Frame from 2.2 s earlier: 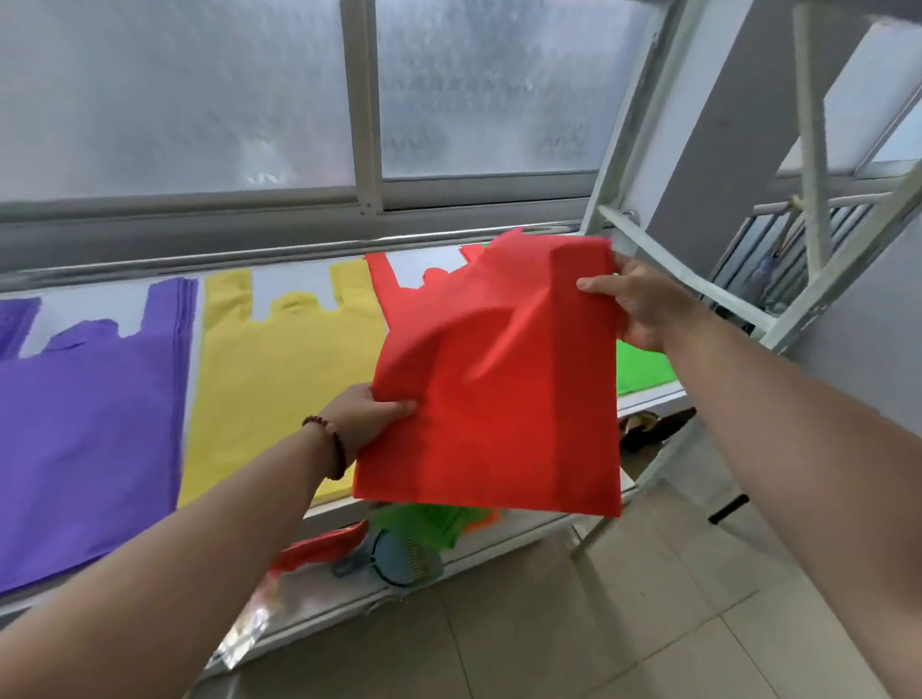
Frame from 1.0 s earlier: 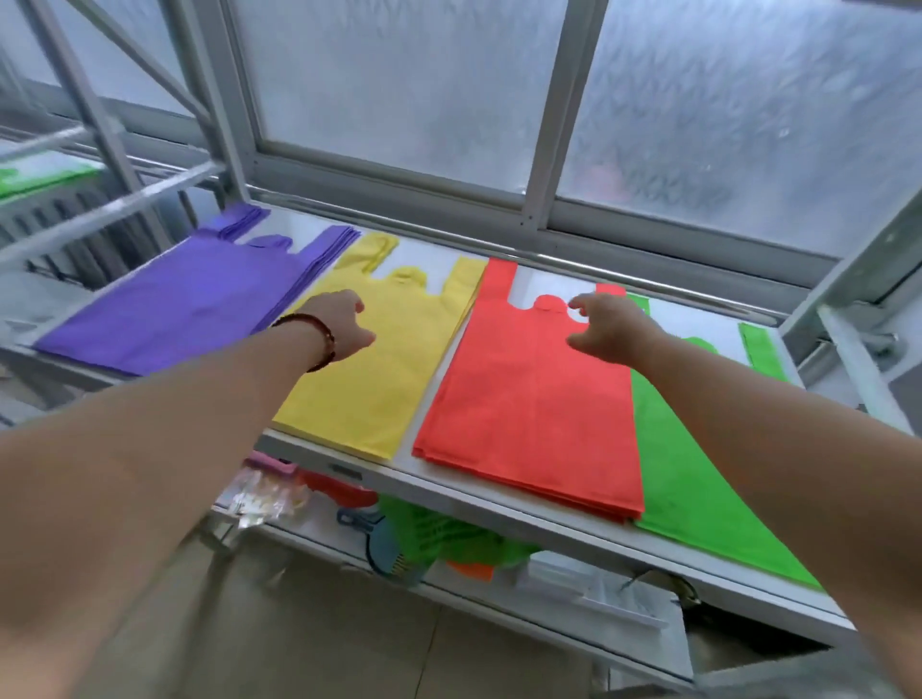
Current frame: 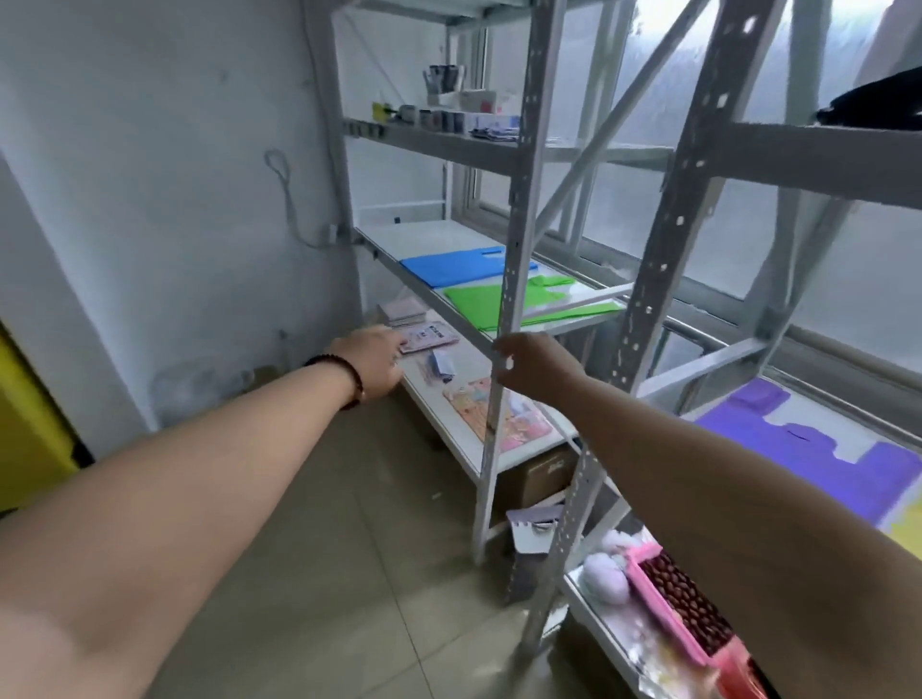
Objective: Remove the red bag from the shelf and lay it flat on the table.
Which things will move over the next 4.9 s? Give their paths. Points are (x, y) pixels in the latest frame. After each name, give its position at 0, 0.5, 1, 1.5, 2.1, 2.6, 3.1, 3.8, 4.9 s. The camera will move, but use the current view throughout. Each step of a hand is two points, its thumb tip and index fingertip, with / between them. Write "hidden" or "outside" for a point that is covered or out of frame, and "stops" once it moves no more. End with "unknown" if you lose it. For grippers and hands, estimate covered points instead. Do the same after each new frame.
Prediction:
green fabric bag: (519, 301) (519, 301) (519, 301) (519, 301) (539, 360) (516, 344) (518, 318) (654, 545) hidden
left hand: (398, 364)/(406, 333) (375, 288)/(381, 276) (428, 257)/(435, 250) (472, 281)/(478, 275) (492, 290)/(491, 291) (465, 288)/(467, 290) (434, 276)/(437, 272) (570, 413)/(564, 408) unknown
right hand: (496, 371)/(490, 344) (441, 297)/(434, 285) (478, 262)/(481, 258) (535, 293)/(546, 295) (531, 304)/(542, 323) (512, 279)/(510, 274) (472, 247)/(481, 236) (609, 482)/(632, 462) unknown

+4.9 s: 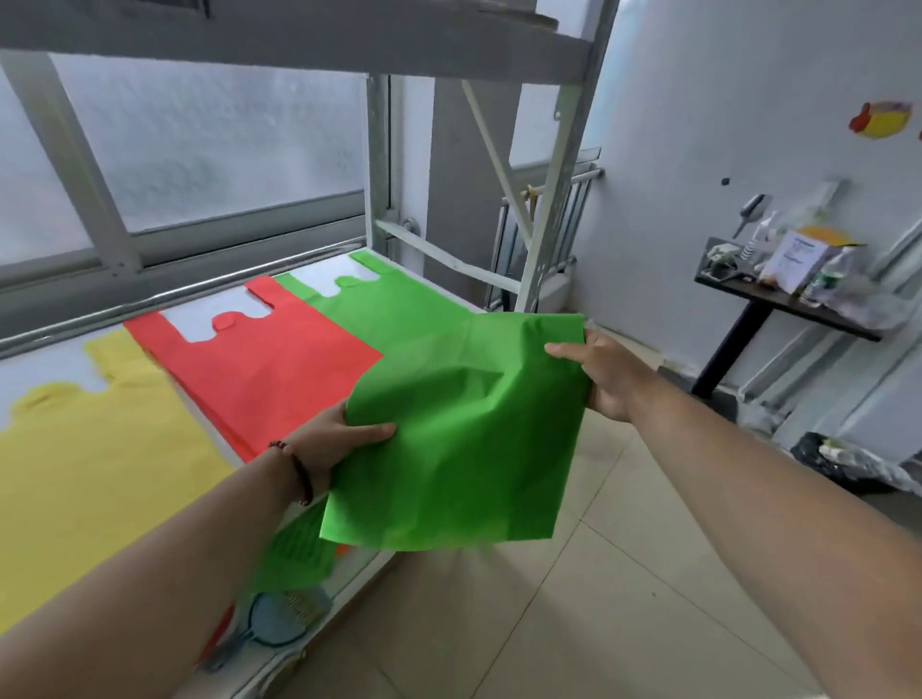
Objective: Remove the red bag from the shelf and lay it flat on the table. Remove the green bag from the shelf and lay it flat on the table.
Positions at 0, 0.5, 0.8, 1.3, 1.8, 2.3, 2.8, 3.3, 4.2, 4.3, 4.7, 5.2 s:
green fabric bag: (464, 432) (435, 310) (403, 209) (397, 315) (413, 317) (425, 318) (439, 322) (441, 324) (448, 329) (447, 330) (455, 348) (448, 358)
left hand: (396, 444)/(403, 405) (391, 309)/(395, 290) (370, 228)/(368, 206) (383, 342)/(371, 345) (389, 351)/(381, 356) (412, 354)/(397, 369) (437, 383)/(437, 385) (443, 376)/(438, 379) (436, 367)/(437, 375) (441, 373)/(441, 377) (443, 375)/(428, 406) (400, 341)/(394, 355)
right hand: (543, 351)/(532, 338) (477, 244)/(468, 239) (437, 152)/(425, 138) (440, 297)/(438, 296) (464, 312)/(462, 316) (477, 319)/(480, 325) (512, 345)/(497, 307) (507, 328)/(493, 324) (510, 330)/(522, 333) (510, 332)/(521, 333) (512, 346)/(503, 343) (465, 312)/(463, 318)

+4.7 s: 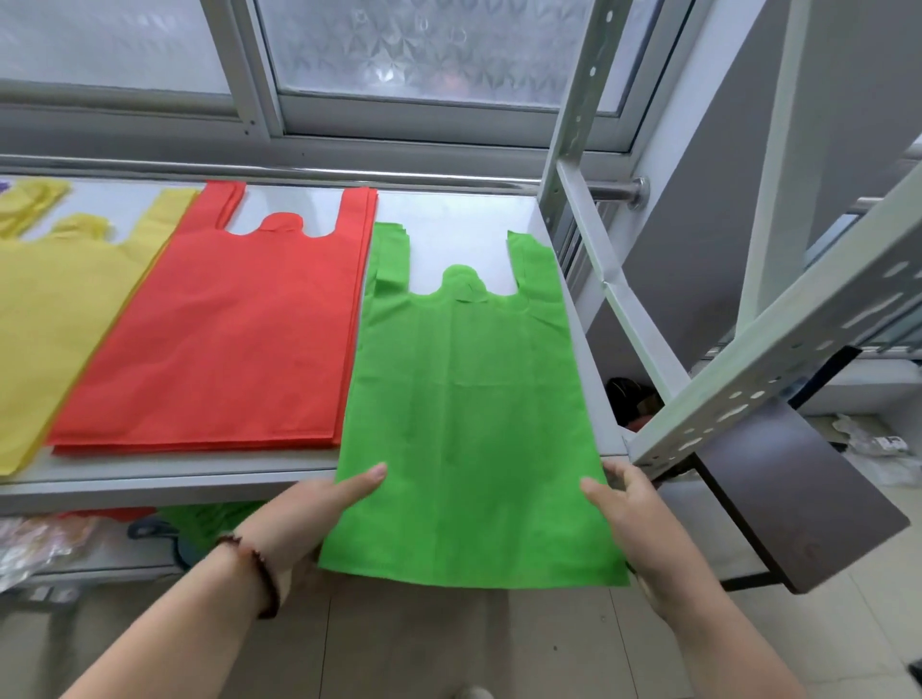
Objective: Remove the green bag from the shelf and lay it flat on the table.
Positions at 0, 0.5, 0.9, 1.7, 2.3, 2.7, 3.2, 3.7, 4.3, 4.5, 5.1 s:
red fabric bag: (230, 331) (230, 331) (230, 331) (230, 331) (230, 331) (230, 331) (230, 331) (230, 331) (218, 326) (198, 326) (189, 340)
green fabric bag: (468, 425) (472, 427) (480, 454) (477, 456) (467, 439) (475, 417) (470, 374) (478, 336) (492, 316) stops
left hand: (386, 464)/(368, 481) (403, 361)/(396, 372) (392, 304)/(410, 320) (408, 285)/(415, 281) (399, 260)/(391, 225) (403, 340)/(371, 350) (386, 362)/(358, 371) (382, 398)/(372, 386) (176, 391)/(120, 365) (156, 374)/(103, 363) (109, 391)/(112, 400)
right hand: (579, 489)/(576, 469) (554, 372)/(554, 377) (525, 344)/(526, 352) (496, 271)/(475, 271) (525, 266)/(530, 236) (566, 332)/(615, 287) (574, 371)/(576, 370) (592, 375)/(595, 354) (313, 378)/(345, 371) (320, 373)/(308, 382) (330, 387)/(355, 394)

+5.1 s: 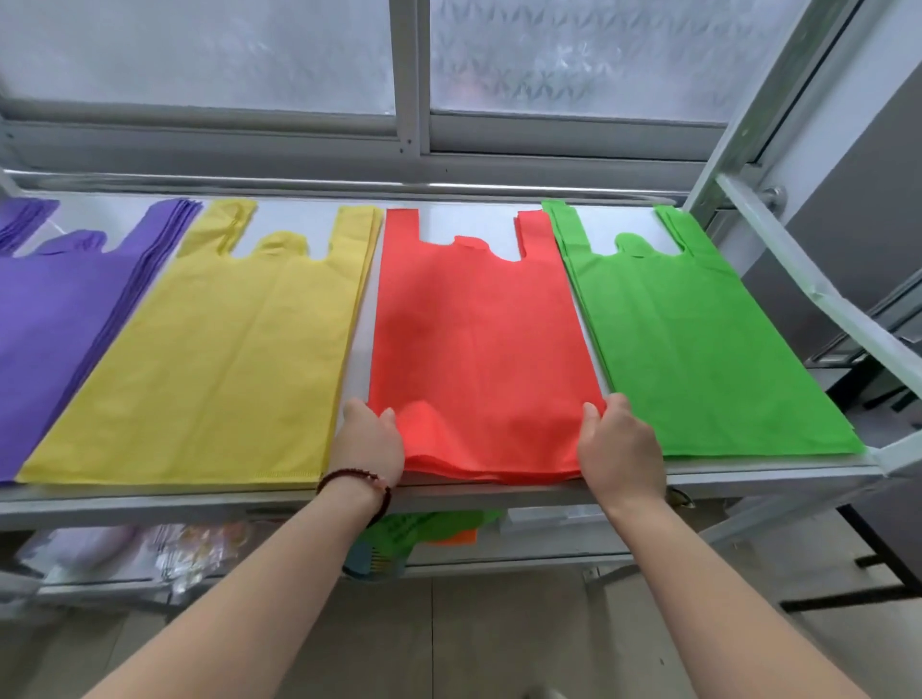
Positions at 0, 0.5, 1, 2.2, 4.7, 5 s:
red fabric bag: (480, 353) (481, 363) (483, 364) (512, 313) stops
stack of yellow fabric bags: (223, 353) (223, 353) (223, 353) (268, 357) (293, 401) (287, 393)
left hand: (382, 402)/(369, 410) (403, 265)/(379, 274) (397, 270)/(371, 276) (122, 392)/(94, 362) (222, 225)/(226, 226) (198, 229)/(191, 239)
right hand: (591, 398)/(599, 405) (565, 294)/(563, 300) (557, 280)/(587, 268) (320, 409)/(327, 416) (332, 230)/(322, 231) (355, 233)/(359, 249)

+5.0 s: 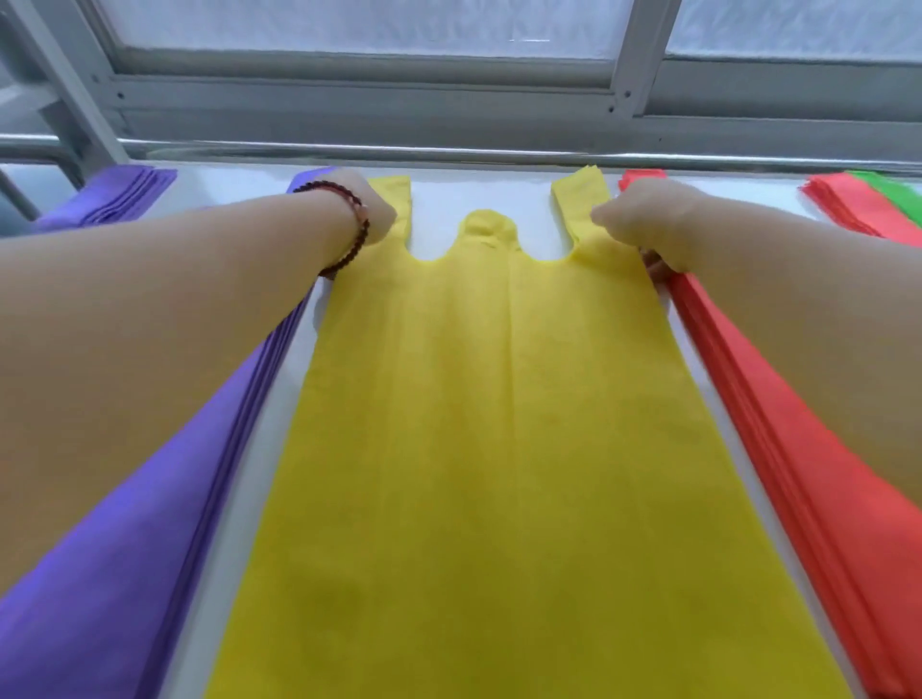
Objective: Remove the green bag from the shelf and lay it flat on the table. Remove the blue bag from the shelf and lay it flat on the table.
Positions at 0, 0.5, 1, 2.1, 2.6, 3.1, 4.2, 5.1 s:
stack of yellow fabric bags: (497, 461) (513, 419) (513, 419) (513, 419) (513, 419) (513, 419) (513, 419) hidden
stack of purple fabric bags: (130, 548) (130, 548) (92, 402) (192, 396) (272, 422) (275, 398) (354, 234) (354, 234)
left hand: (380, 202)/(366, 219) (317, 364)/(312, 301) outside outside (81, 213)/(79, 183) (24, 262)/(14, 266) unknown
right hand: (609, 214)/(611, 239) (609, 313)/(651, 263) (53, 663)/(76, 682) (125, 430)/(120, 471) (300, 224)/(271, 209) (306, 292)/(286, 302) unknown

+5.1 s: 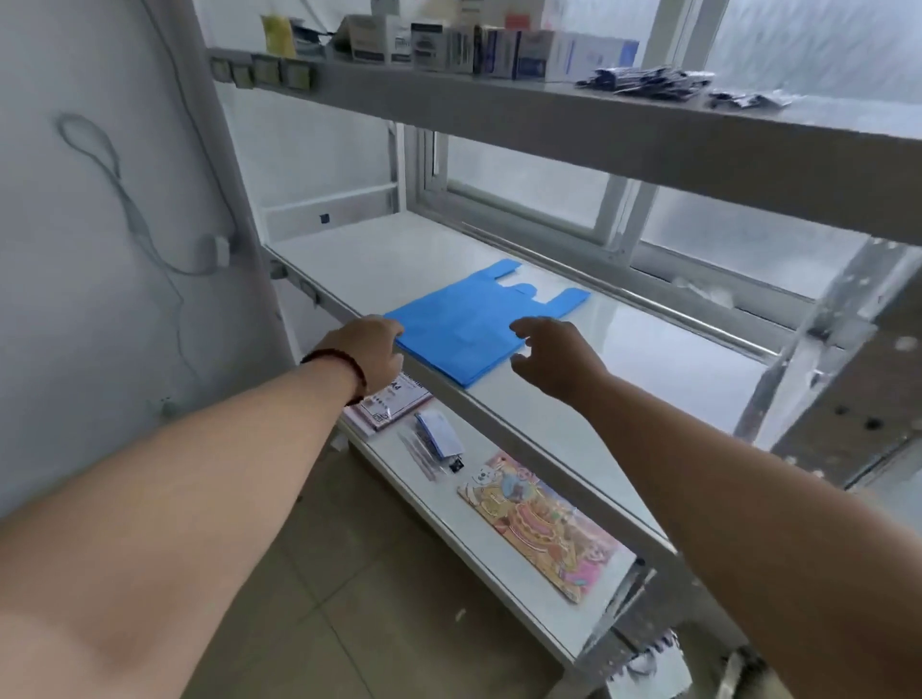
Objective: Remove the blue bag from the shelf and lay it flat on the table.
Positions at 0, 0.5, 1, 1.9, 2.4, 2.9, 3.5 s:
stack of blue fabric bags: (468, 324) (468, 324) (469, 327) (571, 389) (569, 409) (578, 420) (561, 395)
left hand: (396, 349)/(397, 323) (399, 307)/(400, 295) (419, 317)/(417, 320) (500, 407)/(502, 411) (554, 330)/(553, 342) (564, 313)/(555, 317) (501, 358)/(507, 368)
right hand: (516, 354)/(512, 322) (485, 354)/(510, 357) (483, 349)/(483, 356) (603, 460)/(596, 461) (627, 382)/(623, 384) (656, 354)/(645, 349) (626, 437)/(613, 439)

